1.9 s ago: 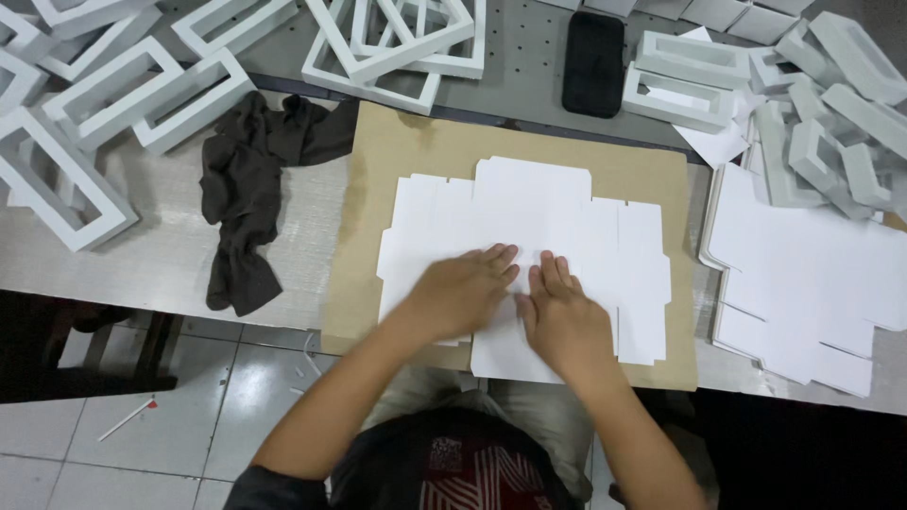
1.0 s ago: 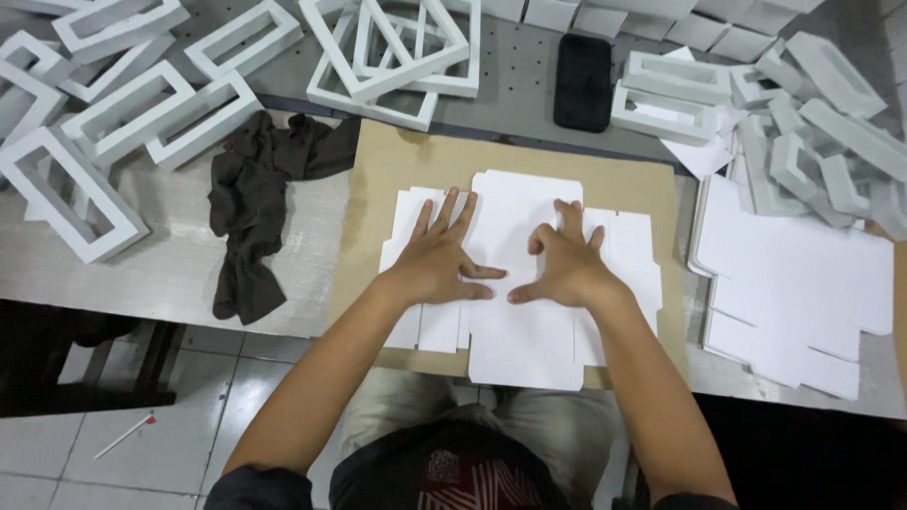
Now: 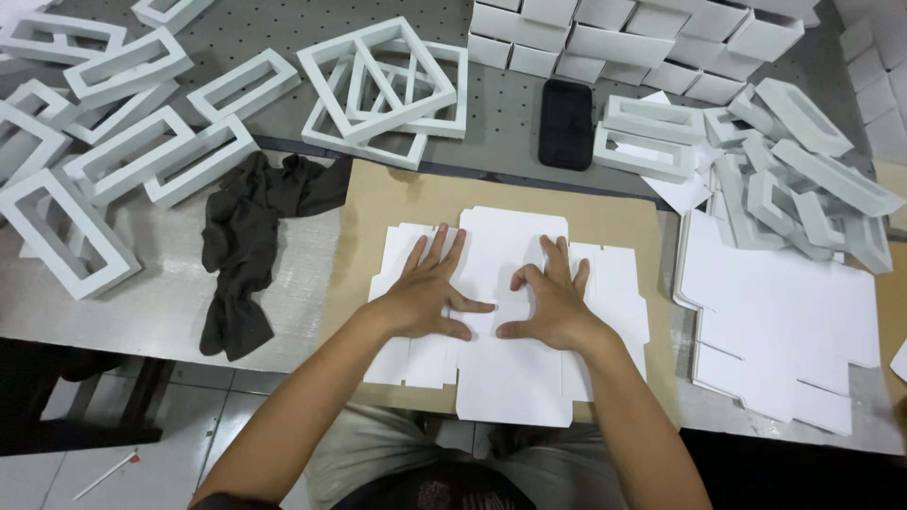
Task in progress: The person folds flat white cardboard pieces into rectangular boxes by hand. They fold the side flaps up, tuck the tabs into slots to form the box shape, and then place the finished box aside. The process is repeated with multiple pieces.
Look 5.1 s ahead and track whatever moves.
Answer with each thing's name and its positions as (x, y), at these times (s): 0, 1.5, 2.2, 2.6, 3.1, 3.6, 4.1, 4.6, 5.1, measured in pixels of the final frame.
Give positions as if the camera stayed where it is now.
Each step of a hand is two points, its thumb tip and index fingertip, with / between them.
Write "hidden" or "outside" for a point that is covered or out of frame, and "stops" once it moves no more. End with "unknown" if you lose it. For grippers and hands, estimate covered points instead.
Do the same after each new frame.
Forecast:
white die-cut cardboard box blank: (512, 290) (537, 290) (539, 287) (532, 289) stops
left hand: (477, 340)/(488, 314) (492, 384)/(499, 371) (501, 348)/(537, 338) (514, 384)/(525, 338) (503, 373)/(513, 351) (493, 378)/(503, 361) (504, 324)/(526, 293) (520, 329)/(534, 305) (520, 328)/(536, 304)
right hand: (492, 335)/(517, 293) (572, 376)/(535, 355) (560, 372)/(550, 365) (534, 381)/(539, 348) (576, 354)/(561, 334) (539, 380)/(530, 355) (545, 323)/(537, 307) (528, 331)/(538, 288) (527, 330)/(547, 283)

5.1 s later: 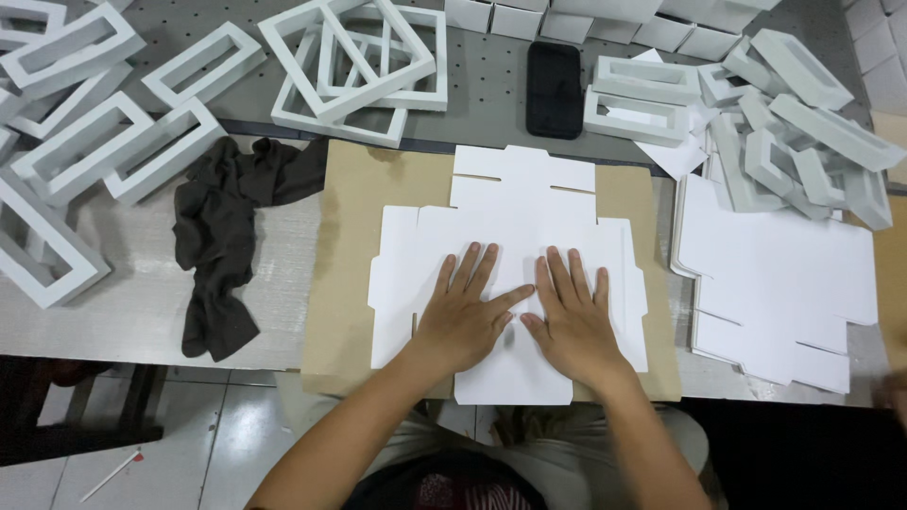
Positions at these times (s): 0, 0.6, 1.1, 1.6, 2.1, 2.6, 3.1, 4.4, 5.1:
white die-cut cardboard box blank: (519, 269) (520, 270) (519, 263) (503, 286) (512, 290) (518, 282) (518, 280) (523, 277) (526, 277)
left hand: (514, 311)/(530, 286) (514, 312)/(530, 286) (355, 296)/(404, 230) (485, 347)/(498, 342) (472, 368)/(486, 361) (478, 325)/(510, 290) (487, 345)/(500, 321) (482, 325)/(495, 317) (487, 282)/(504, 268)
right hand: (522, 312)/(540, 262) (523, 312)/(532, 264) (549, 310)/(552, 310) (617, 352)/(602, 346) (571, 396)/(543, 353) (548, 334)/(587, 296) (544, 347)/(549, 318) (570, 328)/(558, 314) (560, 293)/(556, 256)

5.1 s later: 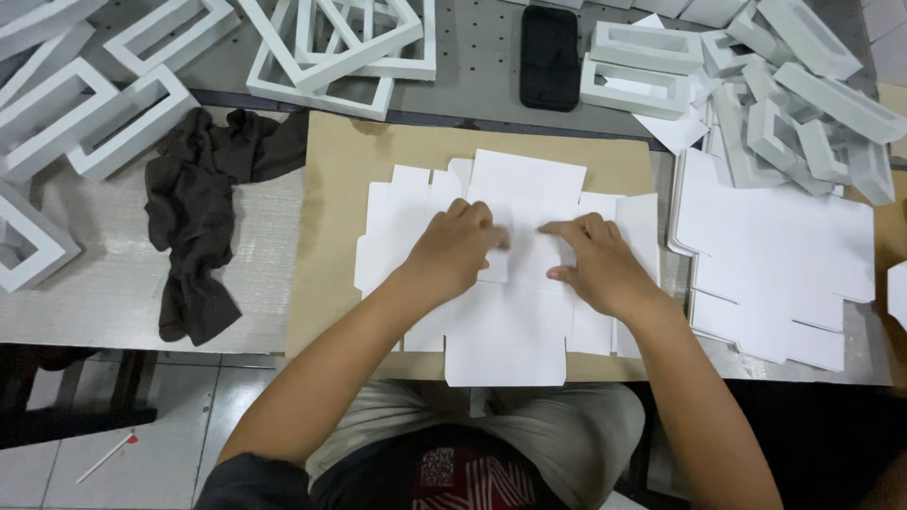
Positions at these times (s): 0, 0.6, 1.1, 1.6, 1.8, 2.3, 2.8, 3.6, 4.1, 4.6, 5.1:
white die-cut cardboard box blank: (519, 255) (516, 259) (517, 256) (515, 259) (515, 256) (519, 266) (511, 237) (498, 224) (499, 222) (500, 222) (503, 231)
left hand: (478, 261)/(495, 247) (494, 306)/(498, 262) (497, 307)/(514, 267) (510, 315)/(528, 275) (511, 308)/(524, 273) (351, 275)/(390, 232) (475, 354)/(484, 350) (485, 328)/(512, 282) (484, 321)/(492, 298) (480, 303)/(502, 286) (493, 264)/(513, 243)
right hand: (553, 271)/(550, 233) (507, 316)/(533, 265) (527, 318)/(530, 263) (540, 322)/(536, 265) (555, 297)/(543, 250) (576, 284)/(566, 286) (519, 365)/(486, 337) (533, 325)/(528, 305) (523, 330)/(515, 299) (535, 292)/(531, 288) (527, 255)/(528, 218)

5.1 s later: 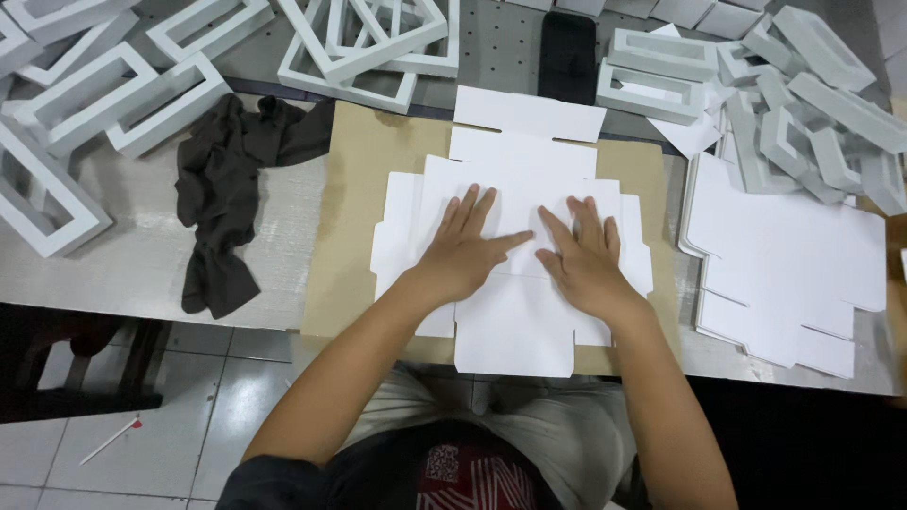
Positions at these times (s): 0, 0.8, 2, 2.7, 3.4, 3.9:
left hand: (507, 254)/(526, 235) (526, 260)/(540, 237) (535, 334)/(528, 300) (506, 311)/(514, 272) (499, 309)/(501, 293) (497, 308)/(498, 294)
right hand: (539, 248)/(542, 213) (531, 258)/(547, 212) (584, 317)/(624, 267) (537, 306)/(540, 282) (530, 309)/(517, 294) (538, 313)/(518, 294)

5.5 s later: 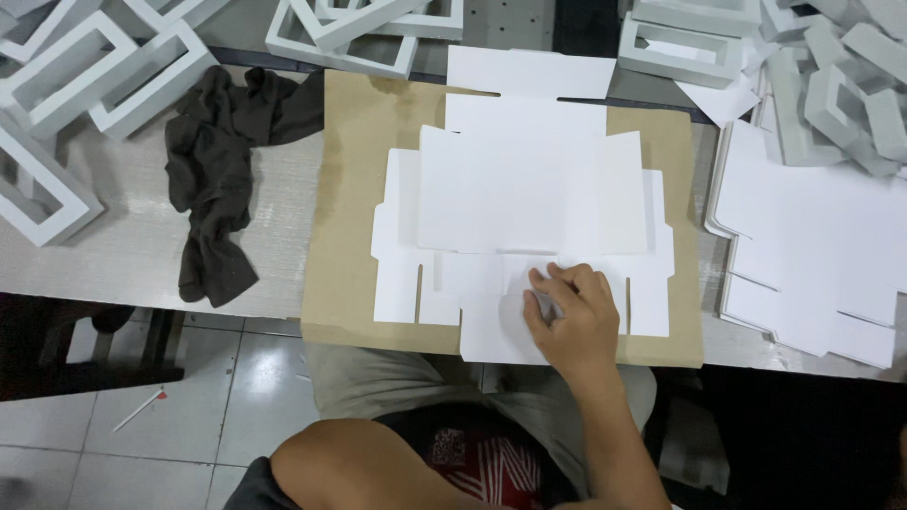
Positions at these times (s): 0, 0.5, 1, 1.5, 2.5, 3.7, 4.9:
white die-cut cardboard box blank: (524, 193) (525, 194) (526, 179) (476, 167) (501, 219) (503, 221) (516, 238)
left hand: outside (527, 367)/(532, 335) (486, 324)/(487, 319) (489, 273)/(499, 273) (543, 279)/(561, 251) (359, 173)/(355, 152) (385, 256)/(427, 244)
right hand: (529, 289)/(531, 283) (511, 299)/(534, 268) (596, 276)/(575, 298) (577, 297)/(646, 296) (588, 279)/(583, 279) (581, 272)/(621, 255) (442, 323)/(440, 272)

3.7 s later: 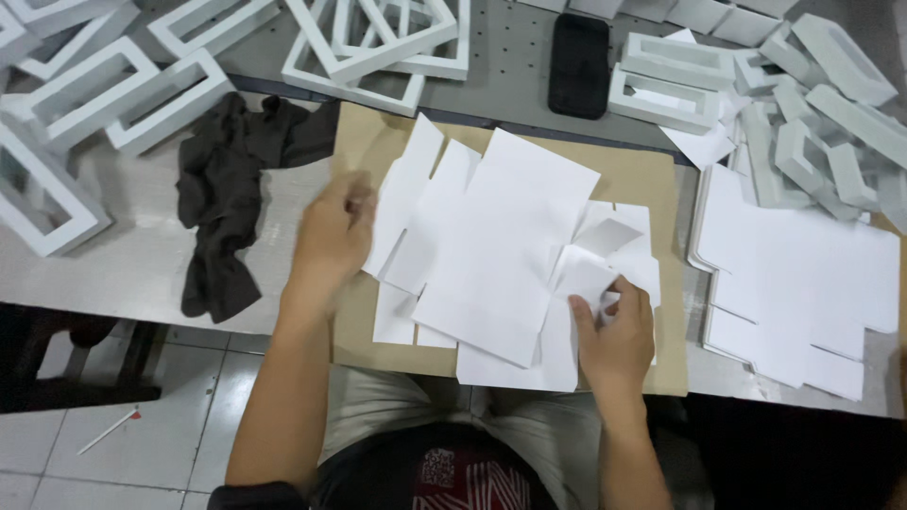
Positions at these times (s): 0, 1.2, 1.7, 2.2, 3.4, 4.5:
white die-cut cardboard box blank: (503, 248) (516, 264) (515, 266) (517, 265) stops
left hand: (370, 198)/(366, 177) (391, 277)/(431, 267) (403, 281)/(430, 272) (426, 293)/(438, 278) (443, 271)/(439, 253) (463, 277)/(443, 250)
right hand: (577, 298)/(614, 284) (442, 345)/(442, 294) (445, 342)/(445, 296) (457, 337)/(450, 284) (457, 273)/(460, 274) (463, 251)/(453, 227)

